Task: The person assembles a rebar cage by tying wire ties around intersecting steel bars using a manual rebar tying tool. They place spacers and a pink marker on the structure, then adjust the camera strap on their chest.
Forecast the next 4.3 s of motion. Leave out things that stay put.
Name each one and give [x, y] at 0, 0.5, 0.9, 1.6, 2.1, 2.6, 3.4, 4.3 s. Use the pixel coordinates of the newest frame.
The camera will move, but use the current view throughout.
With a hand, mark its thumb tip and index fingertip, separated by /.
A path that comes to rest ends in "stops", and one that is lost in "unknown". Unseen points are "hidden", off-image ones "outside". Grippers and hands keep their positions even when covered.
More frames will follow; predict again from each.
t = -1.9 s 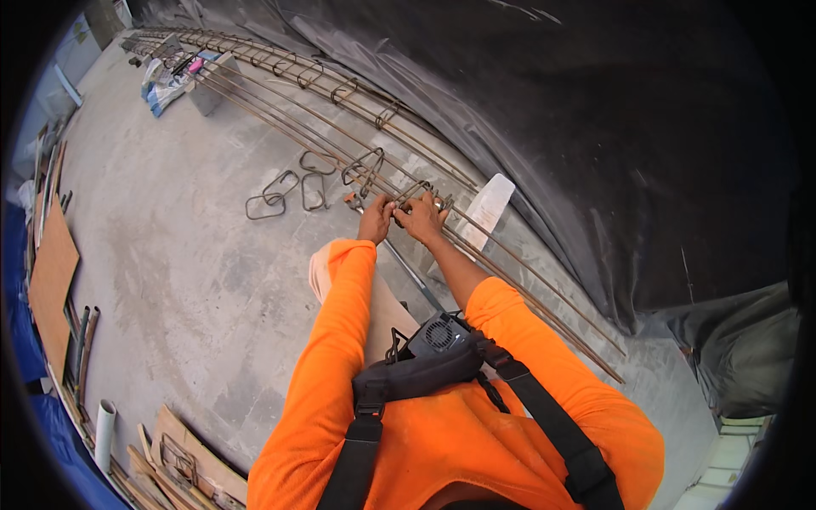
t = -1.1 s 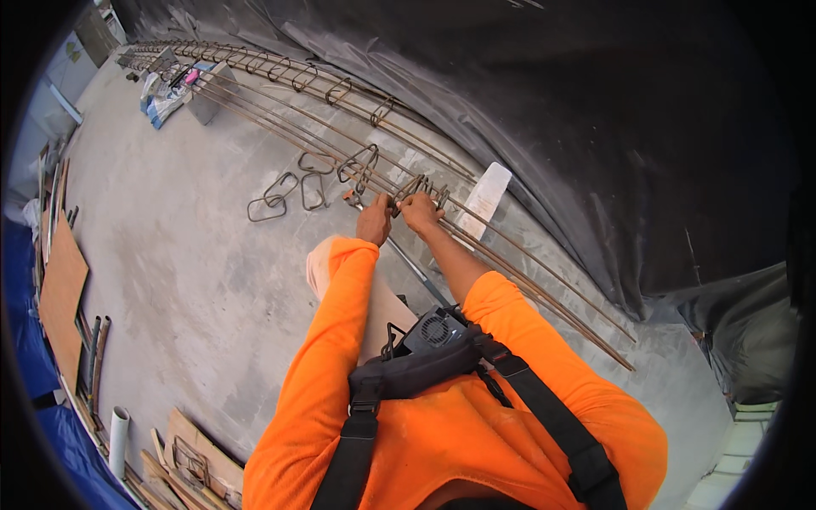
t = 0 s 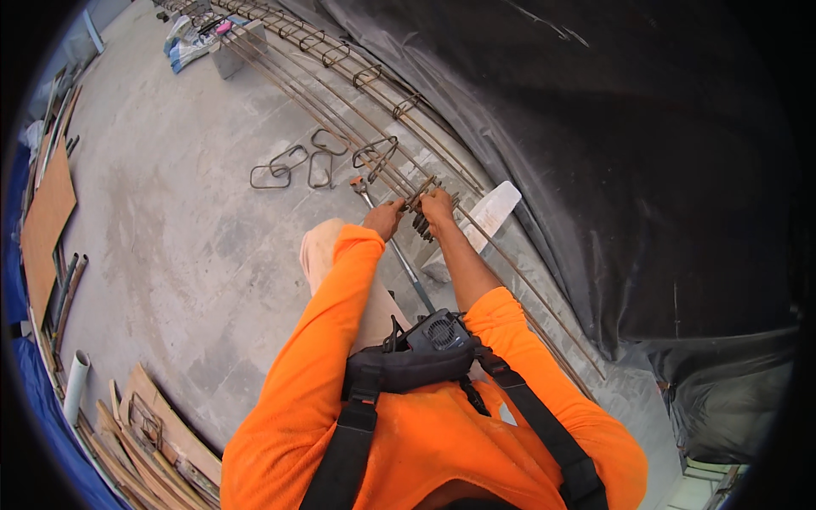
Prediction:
left hand: [401, 212]/[401, 204] [391, 213]/[398, 203] [399, 211]/[400, 204] [408, 211]/[405, 206] [409, 203]/[402, 204] [407, 207]/[403, 201] [407, 210]/[403, 208] [409, 186]/[396, 207]

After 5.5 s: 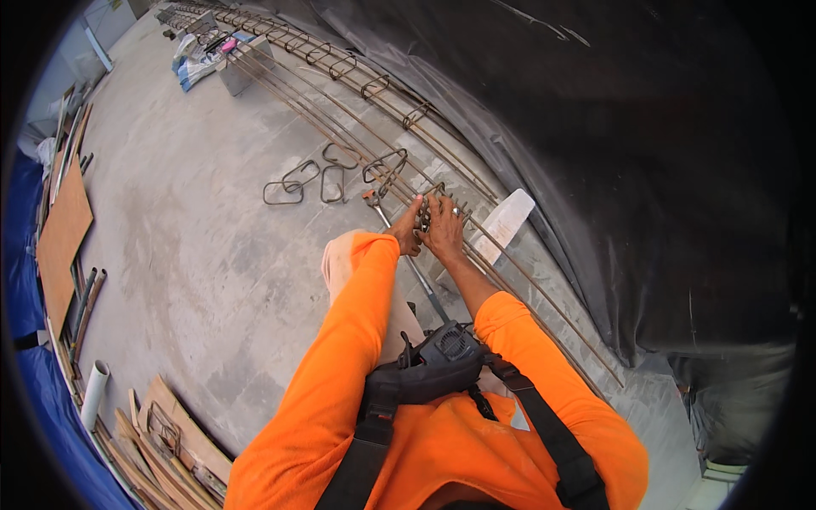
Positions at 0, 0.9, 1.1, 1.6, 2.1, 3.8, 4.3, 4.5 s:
large bunch of steel stirrups: [436, 214] [430, 213] [436, 222] [428, 217] [440, 220] [447, 227] stops
left hand: [418, 195]/[424, 228] [404, 189]/[417, 204] [420, 191]/[425, 205] [390, 193]/[396, 206] [411, 189]/[417, 211] [390, 193]/[408, 205] [396, 190]/[407, 203] [391, 187]/[398, 202]
right hand: [422, 235]/[429, 195] [407, 217]/[425, 187] [425, 193]/[447, 181] [414, 201]/[435, 183] [425, 211]/[432, 188] [434, 249]/[445, 231] [451, 274]/[474, 241] [444, 271]/[467, 238]

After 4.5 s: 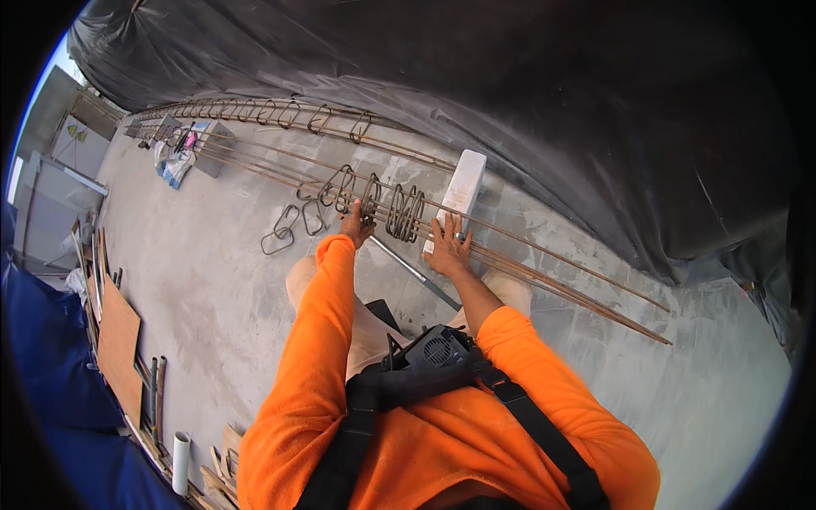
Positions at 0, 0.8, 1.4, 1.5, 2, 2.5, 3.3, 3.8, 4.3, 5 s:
steel rebar bending tool with orange tip: [413, 270] [413, 270] [413, 270] [413, 270] [411, 273] [447, 290] [409, 238] [397, 230] [404, 263] [507, 395]
left hand: [361, 199]/[375, 209] [379, 200]/[391, 213] [383, 196]/[396, 209] [382, 194]/[397, 207] [382, 198]/[393, 209] [386, 197]/[393, 204] [368, 198]/[394, 205] [360, 202]/[386, 204] [372, 199]/[395, 205] [371, 196]/[370, 200]
right hand: [429, 255]/[440, 218] [437, 261]/[449, 223] [420, 275]/[421, 255] [415, 279]/[418, 263] [421, 289]/[426, 281] [460, 308]/[479, 309] [425, 260]/[443, 270] [424, 255]/[442, 259] [432, 287]/[449, 292] [511, 418]/[514, 432]

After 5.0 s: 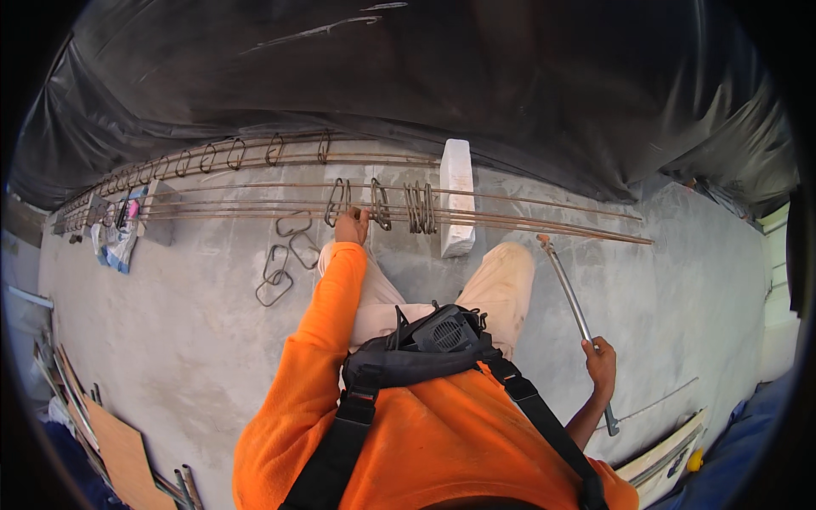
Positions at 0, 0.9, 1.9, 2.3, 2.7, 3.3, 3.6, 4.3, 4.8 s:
steel rebar bending tool with orange tip: [580, 319] [522, 347] hidden hidden hidden hidden hidden hidden hidden
left hand: [370, 208]/[365, 213] [360, 207]/[360, 213] [360, 217]/[357, 233] [367, 206]/[364, 217] [373, 202]/[370, 179] [368, 195]/[373, 183] [369, 192]/[373, 186] stops
right hand: [584, 341]/[589, 352] [525, 269]/[526, 264] [362, 203]/[378, 190] [367, 200]/[380, 185] [374, 201]/[382, 186] [371, 199]/[378, 191] [374, 204]/[378, 191] [370, 207]/[378, 194] [377, 202]/[380, 192]

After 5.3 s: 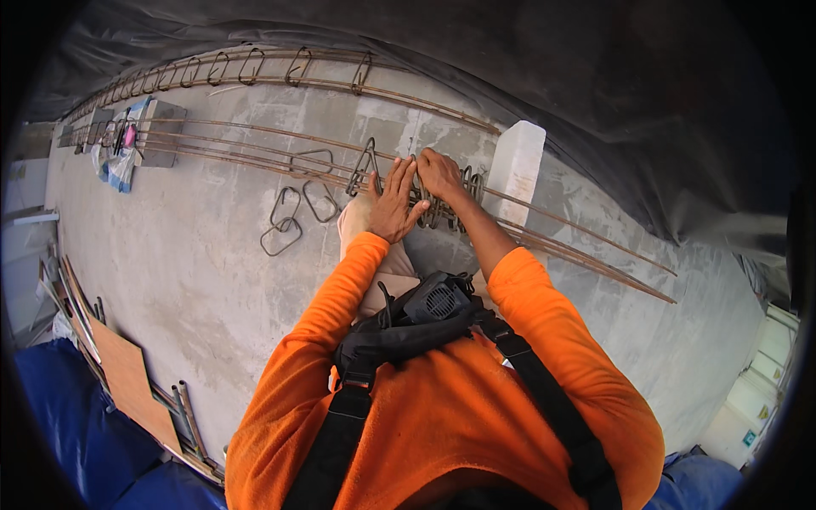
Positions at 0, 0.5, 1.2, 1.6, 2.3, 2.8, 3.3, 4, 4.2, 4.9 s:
single rectangular steel stirrup: hidden [405, 173] [386, 176] [375, 171] stops
left hand: [427, 201]/[412, 164] [418, 206]/[405, 176] [394, 202]/[396, 200] [400, 206]/[398, 199] [403, 209]/[405, 204] [399, 208]/[397, 196] [399, 218]/[396, 203] [399, 221]/[395, 206] [399, 220]/[397, 195] [413, 220]/[410, 226]
right hand: [421, 158]/[424, 162] [427, 172]/[427, 161] [434, 180]/[435, 152] [401, 146]/[410, 144] [419, 152]/[424, 155] [417, 158]/[425, 161] [416, 161]/[423, 166] [420, 157]/[426, 161] [427, 150]/[432, 155] [409, 171]/[421, 172]

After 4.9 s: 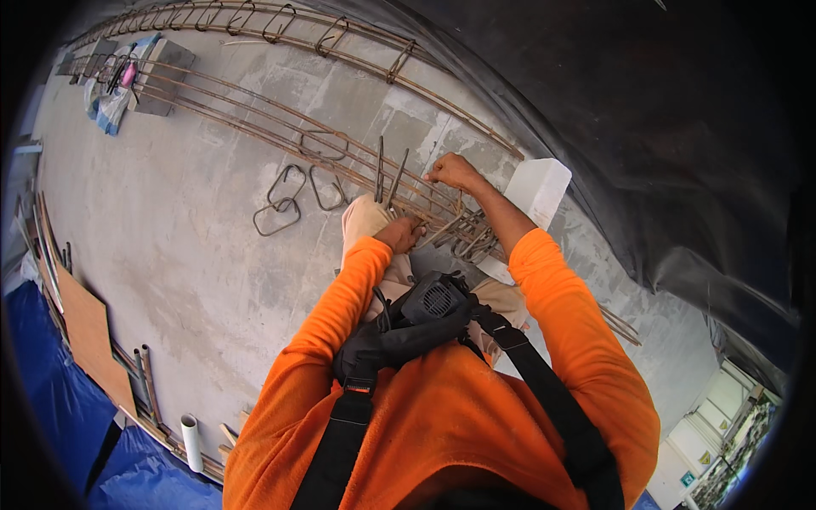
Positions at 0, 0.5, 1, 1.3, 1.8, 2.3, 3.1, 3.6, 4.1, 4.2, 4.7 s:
small bunch of steel stirrups: [445, 222] [445, 222] [445, 222] [445, 222] [445, 222] [445, 223] [443, 223] [441, 229] [431, 233] [438, 230] [445, 222]
long rusty rebar rod: [312, 120] [311, 122] [308, 122] [309, 121] [310, 122] [311, 122] [308, 127] [307, 126] [311, 131] [314, 133] [331, 141]
left hand: [422, 229]/[417, 233] [417, 233]/[416, 228] [417, 232]/[416, 222] [421, 238]/[419, 226] [424, 242]/[423, 230] [428, 244]/[431, 244] [427, 227]/[420, 225] [425, 213]/[428, 231] [416, 216]/[425, 229] [421, 219]/[429, 232] [415, 212]/[420, 221]
right hand: [426, 177]/[437, 179] [436, 173]/[445, 175] [437, 181]/[446, 185] [433, 181]/[441, 183] [424, 189]/[433, 190] [439, 185]/[457, 197] [432, 181]/[455, 199] [465, 161]/[452, 170] [473, 176]/[465, 178] [474, 176]/[467, 178] [528, 315]/[539, 319]

